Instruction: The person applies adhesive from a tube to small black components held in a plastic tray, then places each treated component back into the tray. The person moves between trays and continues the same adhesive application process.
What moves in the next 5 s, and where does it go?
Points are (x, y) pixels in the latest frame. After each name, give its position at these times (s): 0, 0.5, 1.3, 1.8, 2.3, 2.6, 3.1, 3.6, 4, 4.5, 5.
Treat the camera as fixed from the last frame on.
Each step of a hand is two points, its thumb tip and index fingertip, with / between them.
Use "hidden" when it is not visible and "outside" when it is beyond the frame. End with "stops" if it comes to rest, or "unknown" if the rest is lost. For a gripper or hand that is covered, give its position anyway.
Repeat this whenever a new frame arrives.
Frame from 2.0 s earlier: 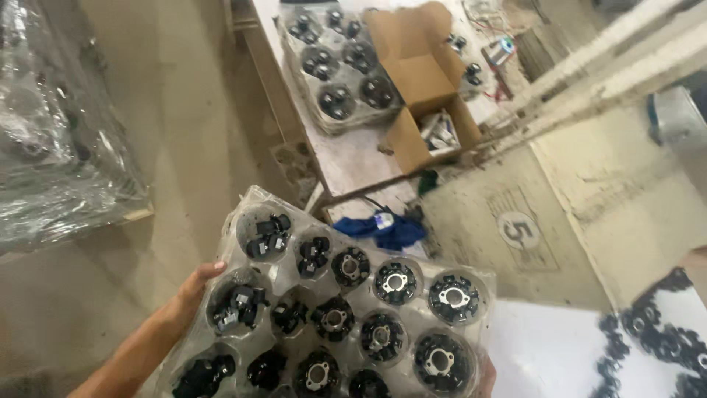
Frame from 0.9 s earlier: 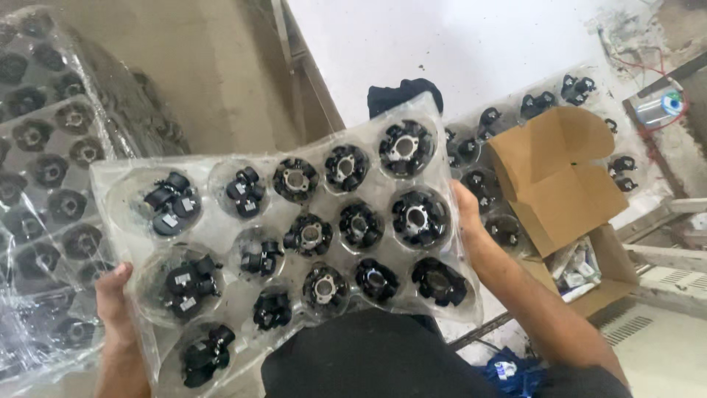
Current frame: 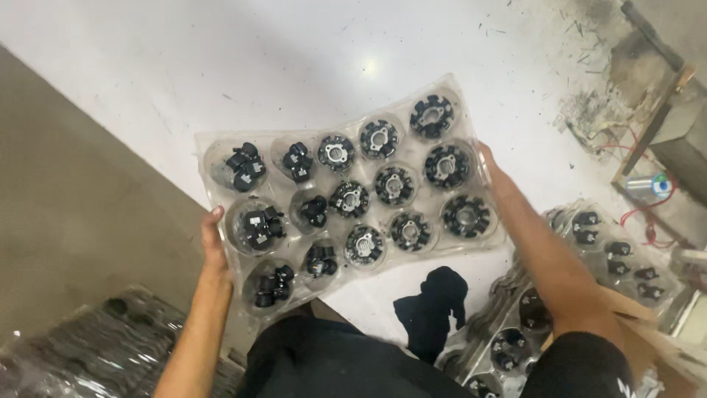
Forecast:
clear plastic tray of black components: (345, 199) (356, 174) (395, 169) (394, 178) (404, 188) (347, 215) stops
left hand: (217, 198)/(265, 192) (230, 176)/(276, 168) (289, 206)/(328, 203) (301, 217)/(328, 214) (338, 253)/(357, 229) (321, 287)/(308, 273) outside/(401, 361) outside outside outside outside
right hand: (447, 120)/(430, 126) (455, 94)/(443, 111) (490, 151)/(473, 166) (434, 209)/(440, 212) (414, 333)/(424, 316) outside outside outside outside outside outside

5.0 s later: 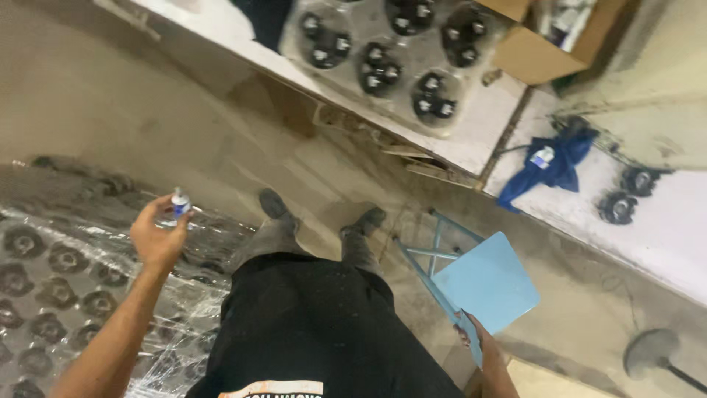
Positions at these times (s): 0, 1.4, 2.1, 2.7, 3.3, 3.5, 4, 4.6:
light blue folding chair: (481, 290) (311, 206) (222, 181) (137, 191) (175, 167) hidden hidden hidden
white and blue adhesive tube: (180, 205) outside outside outside outside outside (101, 32) (228, 69)
left hand: (199, 198)/(179, 178) outside outside outside outside outside outside (94, 60)/(114, 48)
right hand: (449, 290)/(436, 303) (201, 159)/(213, 178) (63, 130)/(91, 160) outside (90, 66)/(116, 84) (73, 1)/outside outside (189, 62)/(205, 52)

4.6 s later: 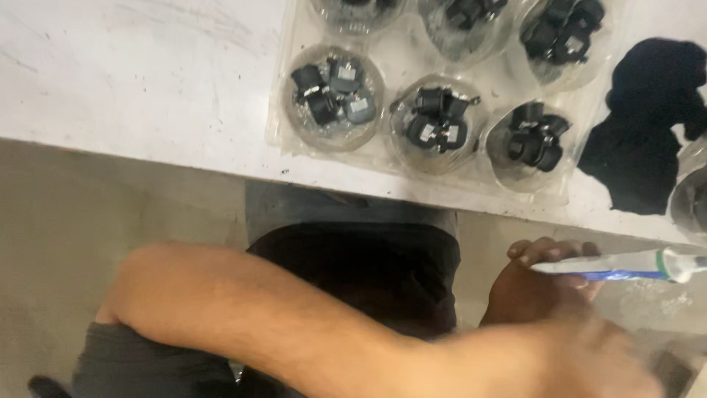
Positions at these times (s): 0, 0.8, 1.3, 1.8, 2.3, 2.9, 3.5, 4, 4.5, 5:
white and blue adhesive tube: (619, 268) (562, 268) (490, 247) (462, 253) (469, 268) (444, 272) (445, 270) stops
small black round component: (359, 107) (359, 104) (315, 149) (350, 222) (363, 226) (364, 224) (368, 219) (368, 215) (371, 209) (378, 218)
left hand: (587, 378)/(603, 350) (359, 125)/(372, 86) (328, 165)/(323, 120) (364, 234)/(349, 190) (367, 239)/(361, 198) (367, 240)/(368, 196) (366, 239)/(372, 193) (365, 233)/(372, 189) (372, 233)/(374, 184) (379, 239)/(386, 193)
right hand: (581, 280)/(581, 253) (537, 282)/(542, 255) (493, 267)/(502, 246) (474, 265)/(500, 252) (483, 278)/(513, 289) (468, 286)/(489, 300) (487, 280)/(490, 301) (484, 278)/(491, 301) (484, 273)/(489, 297) (477, 282)/(497, 293)

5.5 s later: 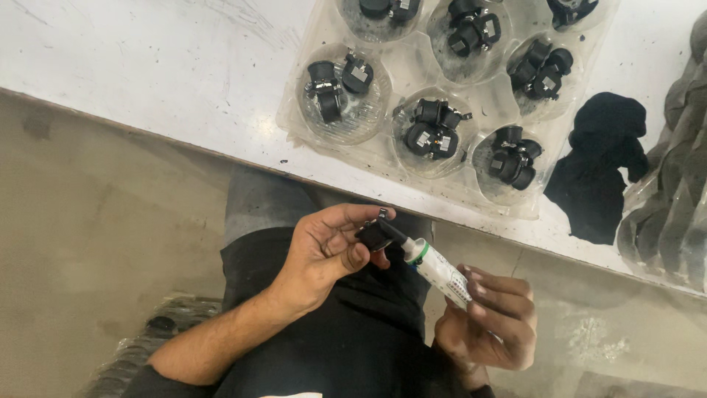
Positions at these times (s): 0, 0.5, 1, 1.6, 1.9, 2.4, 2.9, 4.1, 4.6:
white and blue adhesive tube: (437, 271) (436, 268) (432, 268) (500, 280) (496, 274) (500, 261) (471, 247) (436, 274) (438, 275)
small black round component: (374, 233) (374, 232) (362, 230) (365, 119) stops
small black round component: (328, 105) (328, 105) (328, 105) (332, 104) (335, 103) (338, 102) (331, 181) (373, 218) (373, 216)
left hand: (365, 252)/(383, 214) (362, 247)/(376, 211) (340, 238)/(368, 212) (352, 132)/(364, 100) (338, 133)/(355, 97) (323, 109)/(328, 78) (341, 201)/(332, 152) (369, 239)/(383, 190) (373, 236)/(382, 189)
right hand: (457, 290)/(480, 300) (452, 290)/(477, 300) (458, 288)/(478, 300) (519, 297)/(541, 306) (512, 295)/(531, 301) (518, 282)/(536, 285) (480, 268)/(502, 255) (444, 313)/(474, 305) (443, 326)/(474, 308)

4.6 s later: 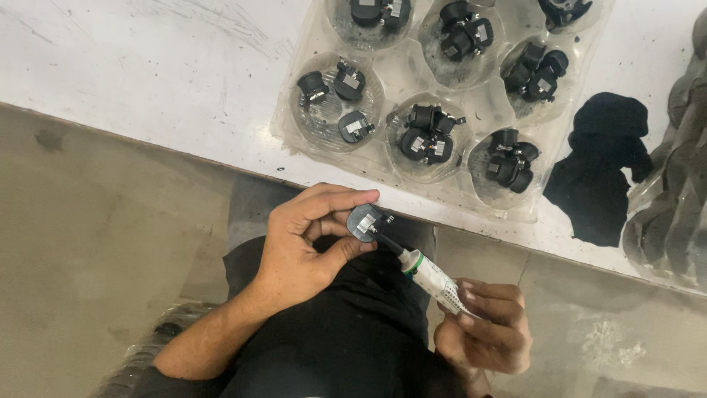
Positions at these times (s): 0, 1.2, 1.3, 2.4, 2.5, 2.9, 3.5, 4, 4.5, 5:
white and blue adhesive tube: (433, 280) (443, 275) (442, 274) (466, 267) (466, 268) (465, 263) (459, 267) (454, 271) (434, 279) (434, 278)
small black round component: (366, 222) (379, 236) (379, 236) (314, 122) (314, 125) (325, 130) stops
small black round component: (312, 85) (312, 85) (312, 85) (312, 85) (312, 85) (312, 85) (316, 89) (331, 195) (367, 227) (371, 227)
left hand: (367, 242)/(374, 195) (371, 252)/(386, 212) (369, 251)/(385, 213) (331, 136)/(296, 113) (332, 139)/(296, 116) (321, 114)/(297, 106) (299, 89)/(327, 66) (344, 208)/(337, 173) (369, 240)/(370, 204) (372, 245)/(376, 202)
right hand: (437, 332)/(470, 313) (458, 288)/(485, 307) (458, 290)/(486, 308) (480, 285)/(505, 301) (478, 285)/(504, 301) (478, 277)/(502, 297) (466, 285)/(492, 299) (461, 291)/(484, 295) (455, 294)/(477, 312) (439, 303)/(474, 309)

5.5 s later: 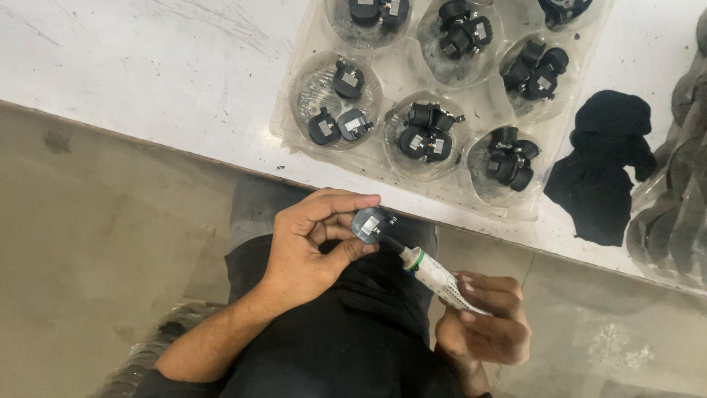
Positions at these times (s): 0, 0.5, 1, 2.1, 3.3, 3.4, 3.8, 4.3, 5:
white and blue adhesive tube: (434, 276) (435, 278) (449, 279) (441, 273) (471, 269) (469, 267) (460, 265) (482, 268) (444, 285)
small black round component: (370, 224) (367, 222) (385, 238) (375, 236) (319, 87) hidden hidden hidden (308, 89)
small black round component: (348, 81) (348, 81) (348, 81) (348, 81) (348, 81) (348, 81) (349, 85) (349, 93) (353, 238)
left hand: (369, 244)/(374, 200) (371, 242)/(371, 198) (377, 253)/(388, 213) (358, 249)/(377, 214) (320, 95)/(320, 59) (342, 85)/(332, 50) (347, 68)/(355, 26) (356, 114)/(336, 45) (357, 253)/(362, 215)
right hand: (441, 313)/(475, 307) (439, 310)/(473, 310) (452, 308)/(493, 315) (459, 287)/(486, 306) (480, 282)/(507, 302) (478, 282)/(507, 301) (467, 277)/(494, 296) (487, 283)/(510, 295) (455, 291)/(486, 317)

